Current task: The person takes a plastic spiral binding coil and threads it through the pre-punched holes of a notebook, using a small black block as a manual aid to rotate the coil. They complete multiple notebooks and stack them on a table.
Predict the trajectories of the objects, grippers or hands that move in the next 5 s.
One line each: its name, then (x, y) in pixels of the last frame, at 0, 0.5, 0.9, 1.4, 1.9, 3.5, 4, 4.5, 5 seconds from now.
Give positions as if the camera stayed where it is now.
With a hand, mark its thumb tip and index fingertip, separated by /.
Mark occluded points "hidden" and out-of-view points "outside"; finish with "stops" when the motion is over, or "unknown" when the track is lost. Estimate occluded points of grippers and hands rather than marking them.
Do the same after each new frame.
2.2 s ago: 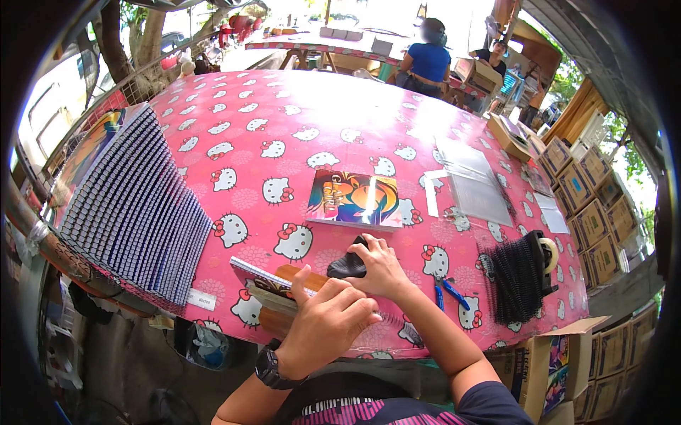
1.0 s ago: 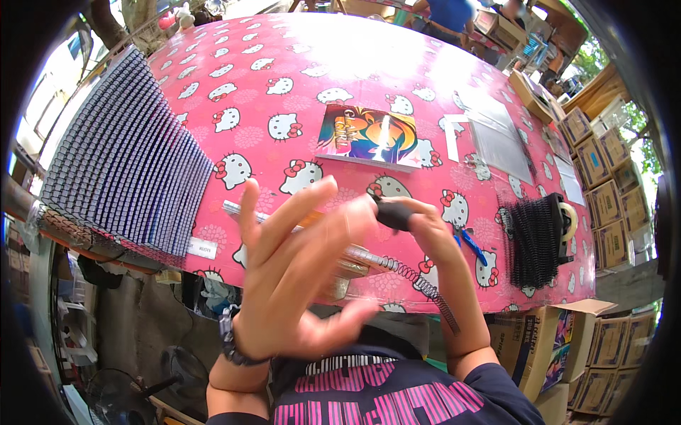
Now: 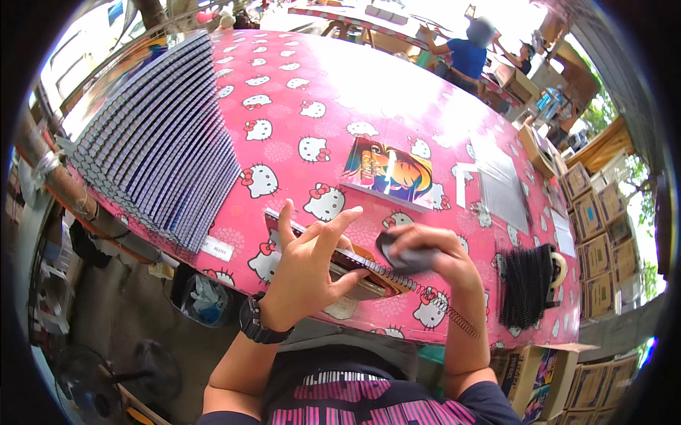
black rubber block: (406, 254) (397, 242) (367, 224) (354, 219) (315, 211) (343, 220) stops
colorful Glam Girl notebook: (343, 260) (350, 253) (351, 255) (352, 253) (349, 253) (256, 85) (136, 80) (138, 63) (138, 63)
black spiral coil: (410, 284) (385, 270) (367, 262) (354, 255) (349, 250) (388, 85) (150, 81) (140, 75) (140, 75)
left hand: (360, 271)/(356, 207) (314, 239)/(283, 196) (295, 225)/(282, 196) (292, 222)/(284, 196) (293, 227)/(286, 200) (214, 248)/(186, 195) (66, 105)/(76, 103) (48, 142)/(55, 127) (173, 257)/(168, 244)
right hand: (414, 263)/(395, 250) (441, 246)/(388, 240) (376, 228)/(364, 220) (367, 216)/(343, 213) (328, 218)/(318, 205) outside (210, 24)/(208, 28) (216, 38)/(232, 21) (414, 187)/(432, 187)

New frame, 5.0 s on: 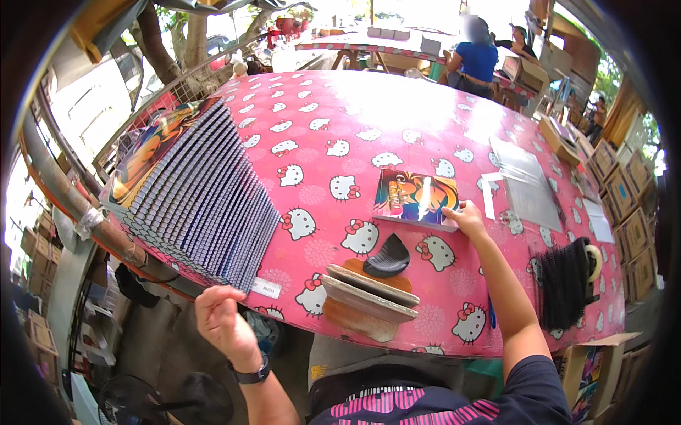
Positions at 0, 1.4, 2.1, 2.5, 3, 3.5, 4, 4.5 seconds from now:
colorful Glam Girl notebook: (416, 198) (370, 283) (374, 285) (360, 282) (362, 282) (364, 282) (358, 281) (352, 279)
black spiral coil: hidden hidden (540, 266) (460, 295) (445, 308) (445, 308) (442, 317) (444, 322)
left hand: (226, 301)/(221, 290) (304, 256)/(301, 241) (353, 280)/(315, 237) (429, 310)/(423, 288) (429, 308)/(427, 283) (429, 310)/(429, 280) (415, 313)/(419, 304) (421, 319)/(428, 308)
right hand: (443, 211)/(461, 207) (423, 297)/(422, 281) (535, 267)/(538, 253) (461, 305)/(453, 286) (449, 311)/(439, 301) (450, 310)/(440, 299) (445, 320)/(434, 308) (436, 282)/(424, 266)

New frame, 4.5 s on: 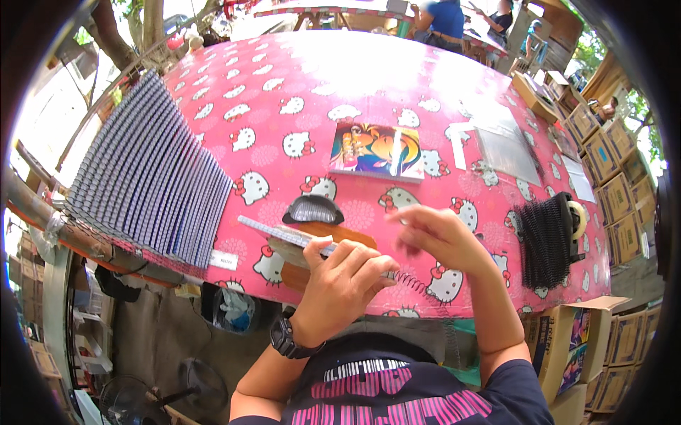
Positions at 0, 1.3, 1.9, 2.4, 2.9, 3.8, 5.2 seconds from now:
black rubber block: (313, 210) (365, 226) (372, 233) (406, 245) (386, 238) (348, 219) (326, 208)
colorful Glam Girl notebook: (303, 240) (306, 241) (305, 242) (319, 249) (316, 247) (319, 242) (354, 247)
black spiral coil: (413, 283) (412, 295) (411, 292) (417, 297) (413, 274) (380, 260) (363, 240)
left hand: (386, 280)/(392, 267) (379, 273)/(386, 264) (385, 280)/(383, 270) (360, 276)/(346, 231) (341, 263)/(317, 209) (304, 237)/(248, 199) (283, 229)/(280, 207)
right hand: (400, 237)/(385, 219) (363, 256)/(358, 224) (372, 256)/(370, 220) (409, 272)/(393, 246) (397, 254)/(380, 238) (360, 222)/(351, 214) (327, 219)/(324, 203)

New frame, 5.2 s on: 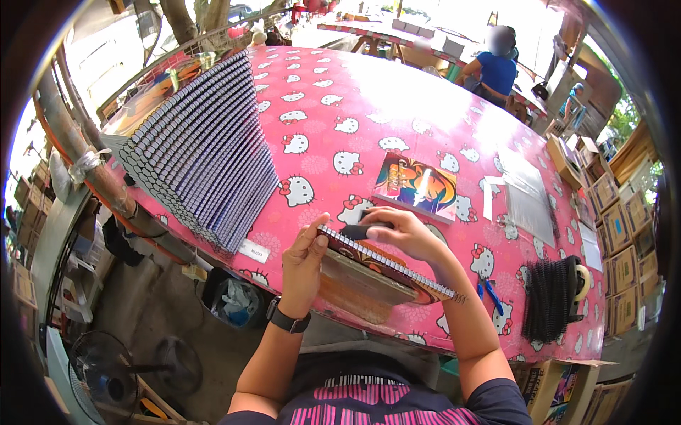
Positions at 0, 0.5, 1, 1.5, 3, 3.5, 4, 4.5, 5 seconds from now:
black rubber block: (362, 228) hidden hidden hidden hidden (397, 263) stops
colorful Glam Girl notebook: (383, 268) (396, 257) (400, 264) (388, 244) (161, 96) (161, 87) stops
black spiral coil: (392, 263) (402, 249) (400, 255) (428, 207) (182, 111) (178, 93) stops
colorful Glam Girl notebook: (416, 186) (416, 186) (416, 186) (416, 186) (416, 186) (416, 186) (410, 180) (427, 184) (436, 158)
left hand: (325, 238)/(324, 217) (372, 252)/(370, 243) (372, 257)/(369, 254) (359, 249)/(321, 190) (100, 126)/(116, 114) (84, 234)/(81, 217) (232, 276)/(222, 247) (272, 267)/(263, 237) (312, 218)/(282, 172)
right hand: (366, 237)/(363, 223) (387, 259)/(388, 229) (375, 266)/(381, 235) (408, 206)/(410, 178) (238, 50)/(236, 53) (402, 142)/(402, 138) (428, 180)/(440, 169) (443, 190)/(458, 192) (454, 176)/(471, 168)

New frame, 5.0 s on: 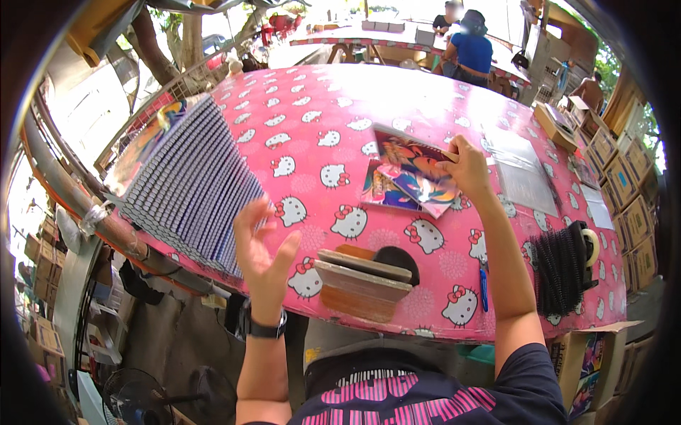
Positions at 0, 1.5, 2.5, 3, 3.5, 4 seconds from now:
black rubber block: (397, 262) (397, 262) (397, 262) (397, 262) (431, 262) (430, 269)
colorful Glam Girl notebook: (415, 154) (348, 266) (345, 259) (337, 262) (334, 258) (340, 258)
black spiral coil: hidden (536, 252) (450, 277) (446, 296) (435, 294) (435, 288)
left hand: (298, 234)/(265, 198) (279, 235)/(289, 221) (405, 284)/(408, 272) (411, 287)/(411, 274) (414, 285)/(406, 277) (411, 290)/(407, 274)
right hand: (440, 167)/(455, 156) (539, 258)/(544, 255) (437, 284)/(434, 270) (425, 265)/(417, 242) (444, 254)/(445, 238) (430, 294)/(420, 260)

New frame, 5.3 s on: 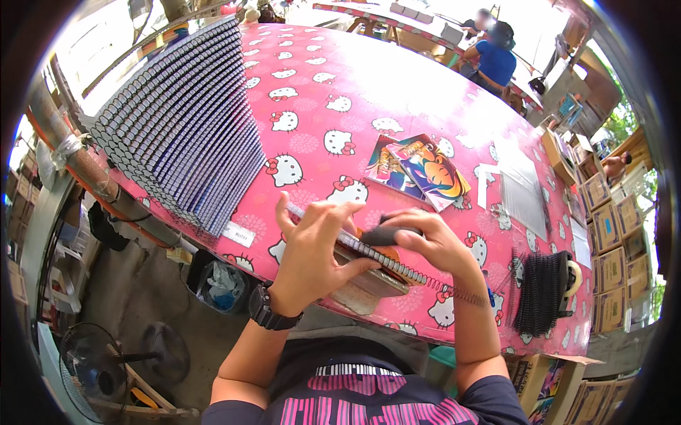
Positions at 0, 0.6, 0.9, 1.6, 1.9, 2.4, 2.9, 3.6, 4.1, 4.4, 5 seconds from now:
black rubber block: (389, 233) (377, 228) (352, 204) (357, 207) (365, 216) (365, 216) (365, 216) (365, 216) (365, 216) (365, 216) hidden
colorful Glam Girl notebook: (351, 246) (345, 249) (345, 244) (356, 248) (385, 257) (401, 270) outside (149, 60) (155, 45) stops
black spiral coil: (415, 276) (381, 256) (369, 242) (372, 238) (413, 257) (395, 228) (416, 7) (172, 69) (166, 52) stops
colorful Glam Girl notebook: (429, 171) (429, 171) (429, 171) (429, 171) (429, 171) (429, 171) (429, 171) (429, 171) (429, 173) (425, 175) (394, 226)
left hand: (371, 262)/(354, 199) (307, 216)/(298, 190) (307, 215)/(299, 188) (312, 216)/(305, 189) (349, 221)/(340, 194) (382, 233)/(359, 205) (172, 198)/(162, 149) (86, 96)/(98, 83) (90, 241)/(91, 225) (168, 234)/(162, 216) (343, 206)/(329, 171)
right hand: (396, 236)/(385, 231) (401, 219)/(371, 218) (366, 202)/(354, 202) (348, 216)/(352, 198) (374, 228)/(370, 189) (387, 234)/(383, 208) outside (239, 15)/(228, 17) (443, 166)/(451, 158) (446, 191)/(460, 183) (442, 261)/(454, 233)

